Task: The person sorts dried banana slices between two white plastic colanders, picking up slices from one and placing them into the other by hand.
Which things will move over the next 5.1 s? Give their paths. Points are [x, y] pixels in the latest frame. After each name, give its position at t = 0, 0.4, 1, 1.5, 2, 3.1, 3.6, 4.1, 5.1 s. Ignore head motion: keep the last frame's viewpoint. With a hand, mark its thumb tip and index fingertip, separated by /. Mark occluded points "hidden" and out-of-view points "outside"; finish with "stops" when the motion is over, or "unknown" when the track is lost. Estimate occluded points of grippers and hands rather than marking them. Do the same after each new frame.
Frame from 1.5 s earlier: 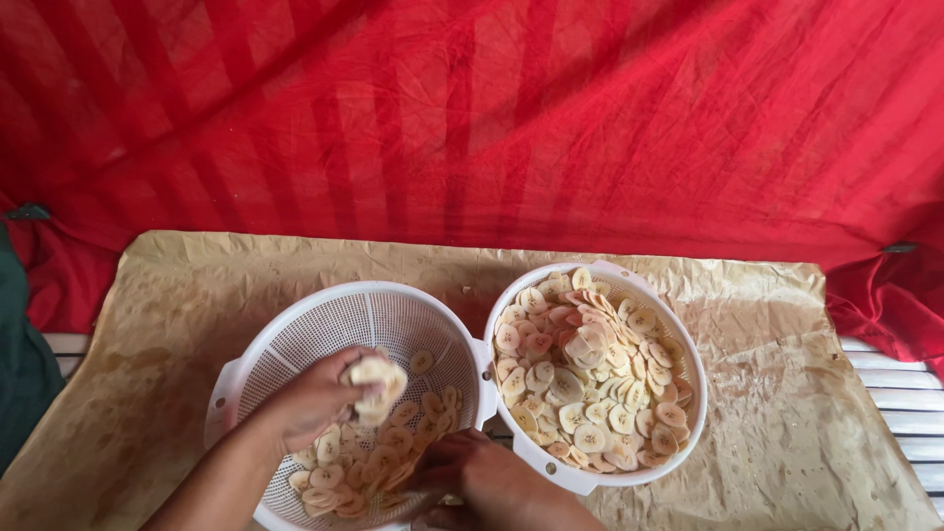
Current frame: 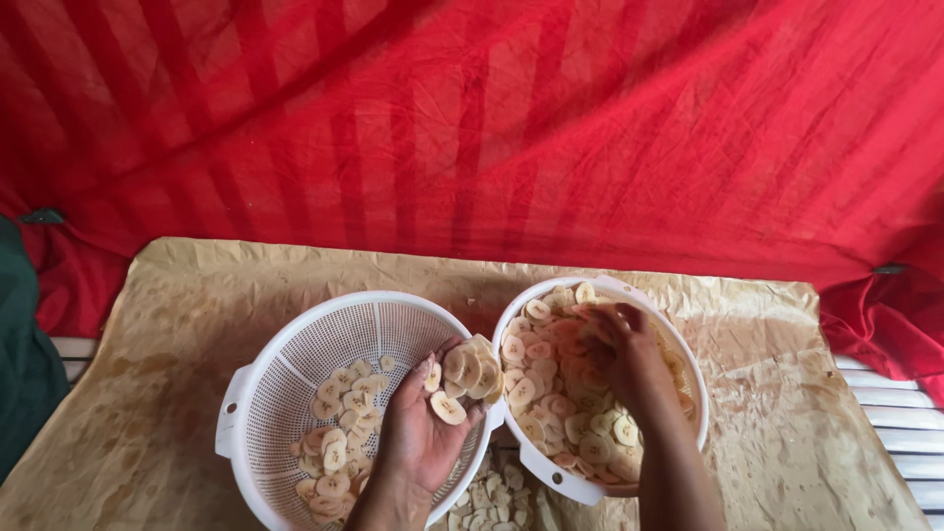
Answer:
handful of banana slices: [466, 378] [482, 386] [492, 369] [502, 383] [511, 397] [507, 400] [507, 404] [483, 375] [515, 417]
left hand: [430, 359]/[458, 345] [431, 368]/[471, 343] [443, 376]/[482, 350] [448, 370]/[506, 363] [486, 413]/[496, 361] [485, 387]/[505, 368] [475, 382]/[501, 364] [462, 377]/[484, 350] [493, 390]/[499, 366]
right hand: [586, 342]/[589, 308] [619, 370]/[613, 353] [479, 424]/[470, 397] [493, 412]/[474, 377] [541, 376]/[534, 354] [567, 349]/[562, 339] [529, 385]/[521, 368] [501, 408]/[495, 372] [517, 383]/[514, 366]

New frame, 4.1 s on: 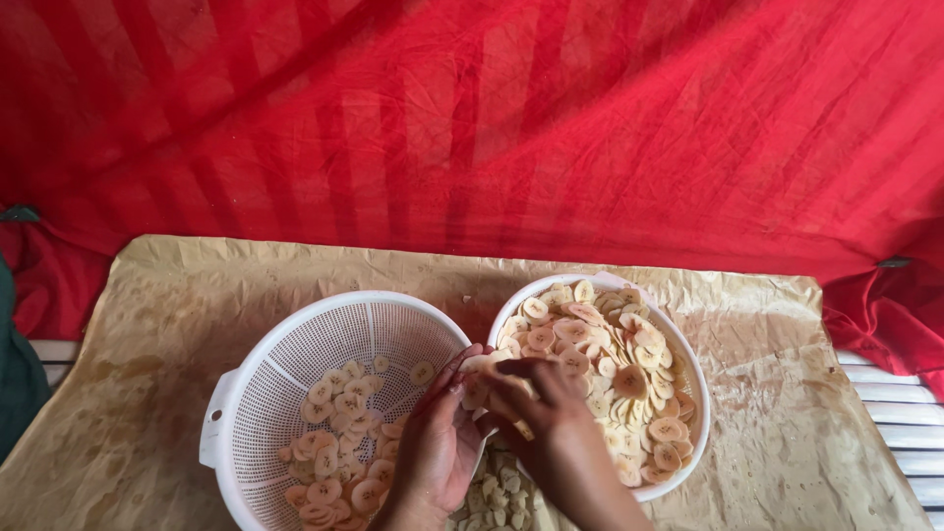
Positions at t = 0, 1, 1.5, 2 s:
handful of banana slices: [481, 378] [513, 420] [509, 409] [495, 384]
single banana slice: hidden [493, 385] [532, 350] hidden
left hand: [460, 380]/[482, 352] [491, 393]/[498, 368] [461, 378]/[496, 375] [484, 404]/[476, 354]
right hand: [499, 411]/[493, 376] [515, 386]/[512, 369] [549, 357]/[539, 357] [574, 361]/[574, 339]

